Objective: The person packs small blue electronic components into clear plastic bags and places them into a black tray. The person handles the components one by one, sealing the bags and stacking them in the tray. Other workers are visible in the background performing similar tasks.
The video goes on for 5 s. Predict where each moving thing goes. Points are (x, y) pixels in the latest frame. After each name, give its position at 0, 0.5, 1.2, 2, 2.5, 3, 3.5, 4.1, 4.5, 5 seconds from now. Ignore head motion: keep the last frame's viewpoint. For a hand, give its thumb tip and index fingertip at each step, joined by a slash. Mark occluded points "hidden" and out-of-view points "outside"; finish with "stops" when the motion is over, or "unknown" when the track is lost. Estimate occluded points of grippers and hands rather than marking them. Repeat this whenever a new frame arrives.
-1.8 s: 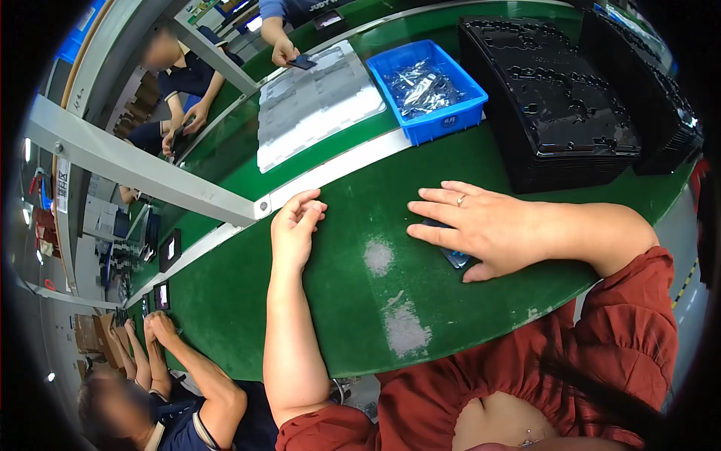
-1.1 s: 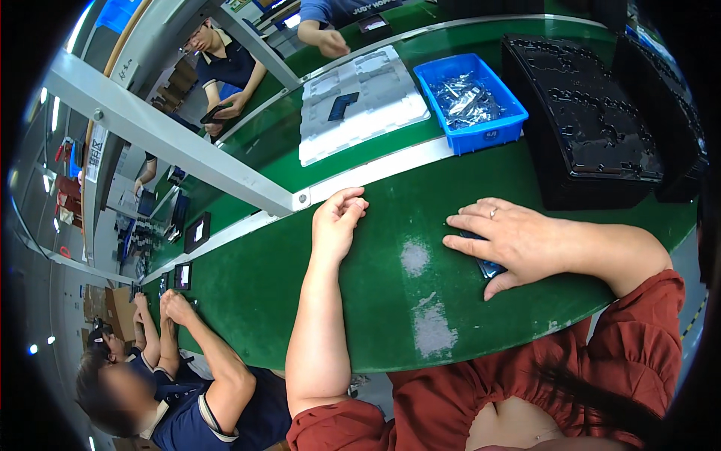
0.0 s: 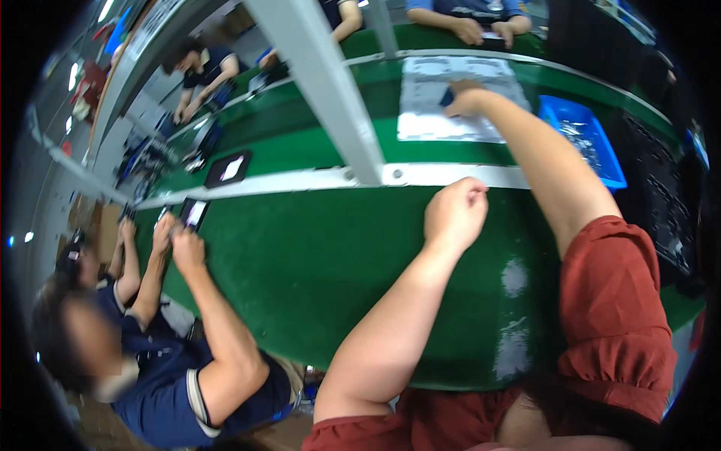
blue L-shaped battery: (447, 97) (454, 107) (577, 278) (643, 266) (687, 214) (676, 164) (637, 138) stops
blue L-shaped battery: hidden hidden (573, 304) hidden hidden hidden (669, 164) stops
left hand: (478, 196)/(478, 190) (479, 193)/(481, 187) (464, 189)/(467, 184) (445, 188)/(447, 184) (442, 186)/(445, 183) (438, 186)/(440, 184) unknown
right hand: (447, 116)/(453, 94) (455, 122)/(461, 91) (581, 304)/(571, 240) (633, 280)/(641, 217) (678, 242)/(680, 178) (670, 188)/(664, 136) (644, 139)/(636, 109) (685, 196)/(684, 176) unknown

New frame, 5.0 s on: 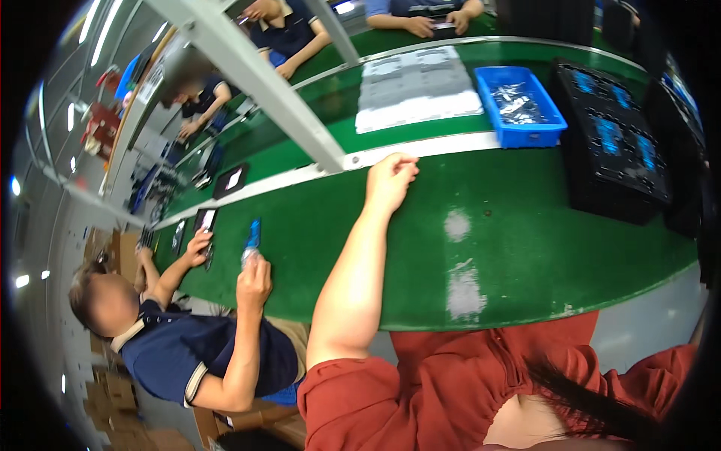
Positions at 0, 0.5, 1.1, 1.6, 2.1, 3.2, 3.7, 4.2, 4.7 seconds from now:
blue L-shaped battery: (254, 236) (254, 236) hidden hidden (375, 212) (491, 229) stops
left hand: (411, 166)/(414, 162) (378, 162)/(380, 157) (260, 218)/(244, 215) (278, 220)/(271, 196) (381, 231)/(378, 187) (473, 194)/(477, 185) (481, 196)/(483, 190) (483, 203)/(486, 190) (484, 205)/(487, 193)

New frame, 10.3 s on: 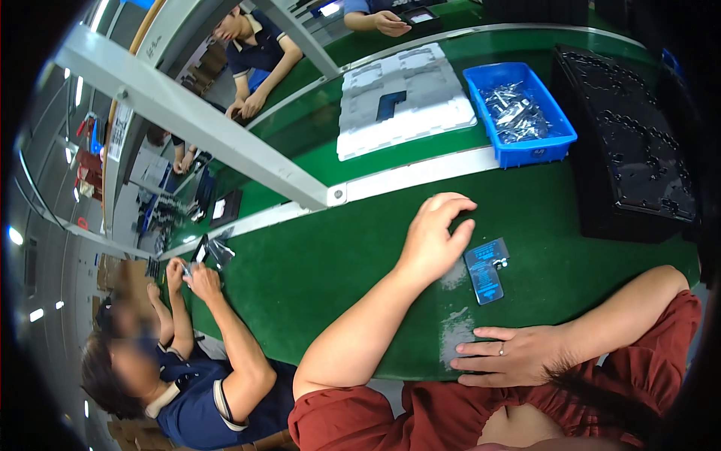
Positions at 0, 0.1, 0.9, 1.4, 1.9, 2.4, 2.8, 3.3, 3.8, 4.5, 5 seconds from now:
blue L-shaped battery: (390, 105) (390, 105) (376, 106) (494, 237) (492, 279) (484, 278) (497, 279) stops
left hand: (467, 223)/(469, 205) (445, 194)/(444, 177) (373, 107)/(368, 112) (481, 241)/(479, 235) (432, 203)/(437, 203) (455, 225)/(455, 211) (462, 227)/(460, 214) stops
right hand: (504, 385)/(465, 379) (501, 385)/(465, 378) (495, 390)/(476, 382) (496, 292)/(494, 222) (496, 301)/(475, 236) (496, 309)/(470, 258) (515, 298)/(483, 250) (522, 378)/(480, 365) (516, 383)/(488, 380) stops

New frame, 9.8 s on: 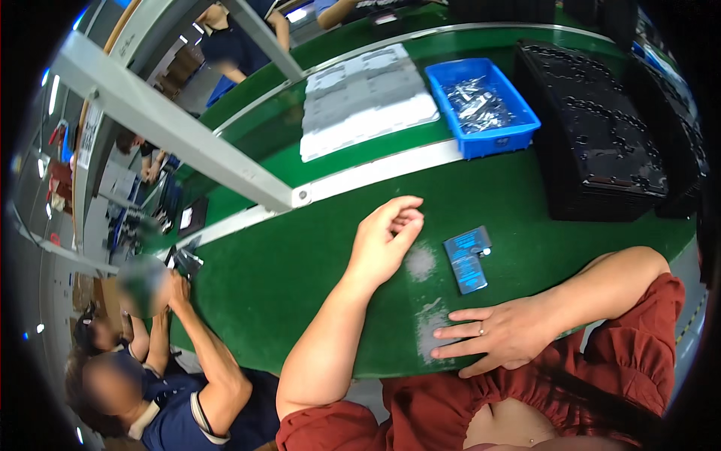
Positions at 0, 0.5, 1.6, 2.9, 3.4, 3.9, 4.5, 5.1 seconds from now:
blue L-shaped battery: hidden hidden (231, 249) (465, 260) stops
blue L-shaped battery: hidden hidden (361, 89) (361, 89) (361, 89) (359, 96) (358, 120) (408, 184)
left hand: (419, 221)/(417, 202) (408, 221)/(406, 202) (240, 246)/(209, 247) (398, 198)/(399, 192) (468, 252)/(467, 225) (471, 250)/(471, 230) (469, 242)/(472, 224) (443, 224)/(452, 211)
right hand: (504, 364)/(465, 375) (496, 366)/(460, 376) (502, 369)/(464, 376) (470, 226)/(466, 216) (388, 149)/(374, 125) (370, 110)/(352, 85) (363, 137)/(367, 111) (433, 205)/(395, 140)

